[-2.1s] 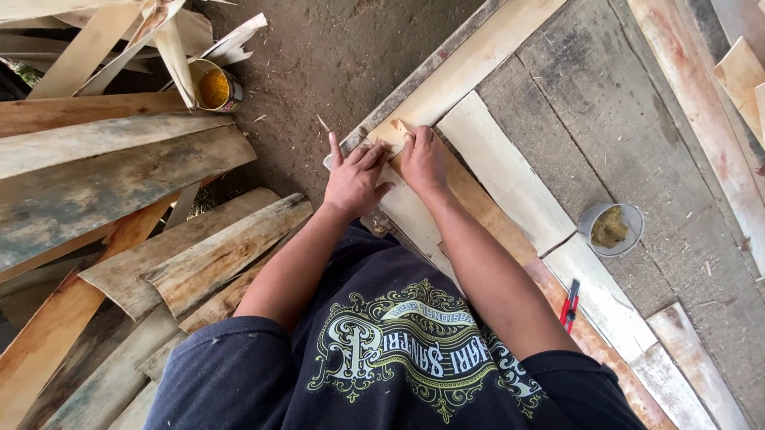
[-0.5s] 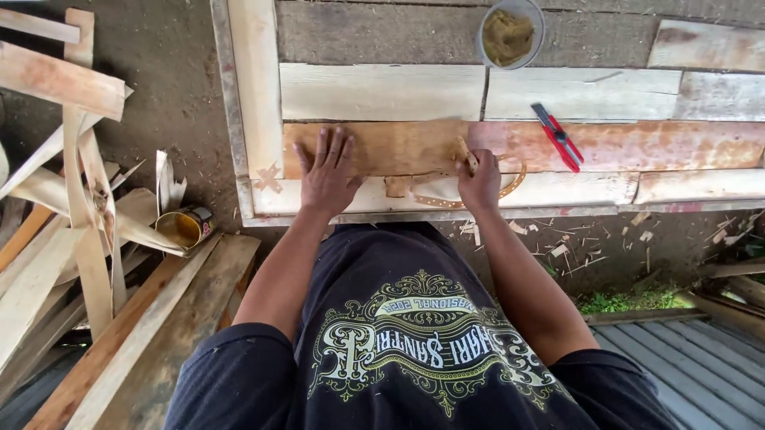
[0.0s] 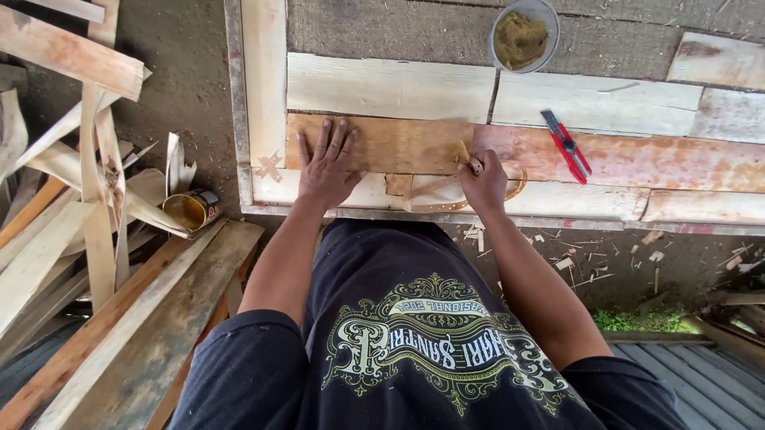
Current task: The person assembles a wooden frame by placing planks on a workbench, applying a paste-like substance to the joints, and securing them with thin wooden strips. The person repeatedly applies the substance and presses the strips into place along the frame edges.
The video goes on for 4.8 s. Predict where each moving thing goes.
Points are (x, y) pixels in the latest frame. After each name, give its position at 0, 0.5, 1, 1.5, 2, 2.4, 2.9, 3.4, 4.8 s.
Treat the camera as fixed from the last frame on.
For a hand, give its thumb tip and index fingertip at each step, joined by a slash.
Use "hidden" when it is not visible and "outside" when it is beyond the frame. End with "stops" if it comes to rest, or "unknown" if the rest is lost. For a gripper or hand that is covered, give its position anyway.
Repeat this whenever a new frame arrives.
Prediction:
long perforated brown tape strip: (460, 202) (456, 202) (455, 205) (457, 202) (458, 202) (458, 205) (459, 205) (464, 200) (417, 220)
left hand: (367, 173)/(357, 130) (367, 172)/(357, 132) (363, 173)/(355, 132) (364, 172)/(353, 131) (365, 171)/(354, 132) (371, 172)/(355, 135) (373, 171)/(356, 132) (367, 170)/(350, 130) (401, 180)/(392, 176)
right hand: (459, 166)/(471, 162) (469, 164)/(475, 166) (470, 169)/(471, 170) (469, 169)/(471, 168) (461, 173)/(466, 171) (465, 174)/(470, 172) (467, 172)/(471, 170) (474, 172)/(478, 171) (434, 201)/(431, 198)

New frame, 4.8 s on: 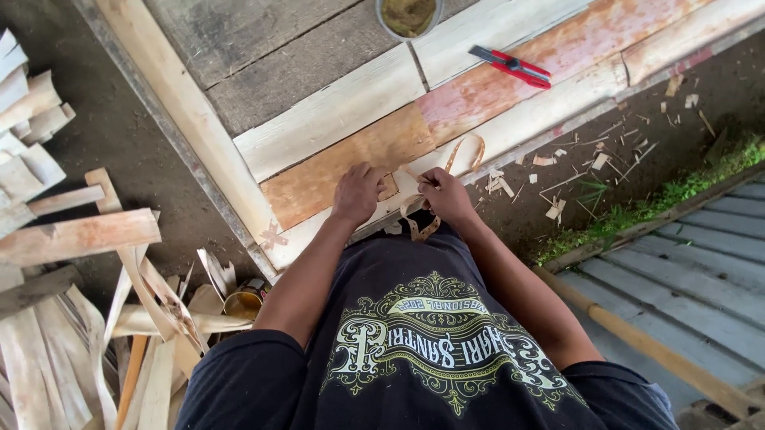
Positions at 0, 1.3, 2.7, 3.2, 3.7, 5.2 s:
long perforated brown tape strip: (421, 209) (441, 202) (460, 162) (448, 159) (450, 148) (457, 140)
left hand: (388, 183)/(379, 184) (440, 165)/(431, 145) (435, 114)/(428, 96) (433, 118)/(426, 98) (429, 109)/(421, 88) (407, 128)/(405, 121)
right hand: (424, 185)/(422, 183) (447, 180)/(457, 157) (496, 169)/(491, 142) (468, 149)/(478, 121) (451, 142)/(449, 154) (457, 130)/(452, 130)

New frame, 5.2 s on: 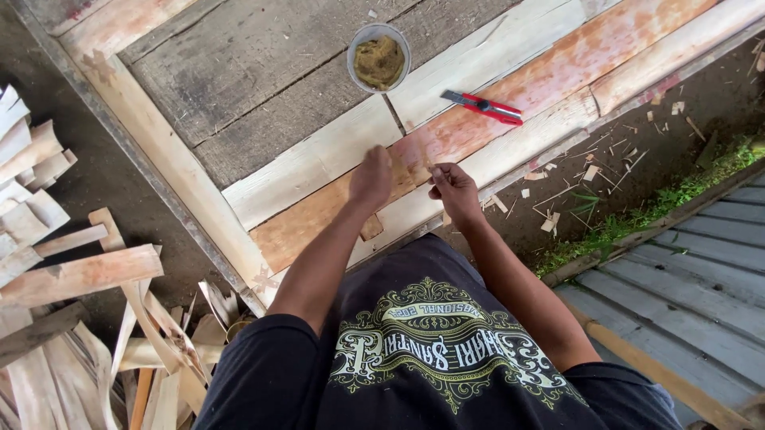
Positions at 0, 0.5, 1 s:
long perforated brown tape strip: (435, 179) (415, 122) (402, 94)
left hand: (387, 168)/(385, 161) (339, 116)/(335, 102) (371, 109)/(374, 69)
right hand: (434, 170)/(430, 170) (413, 117)/(408, 109) (401, 88)/(411, 95)

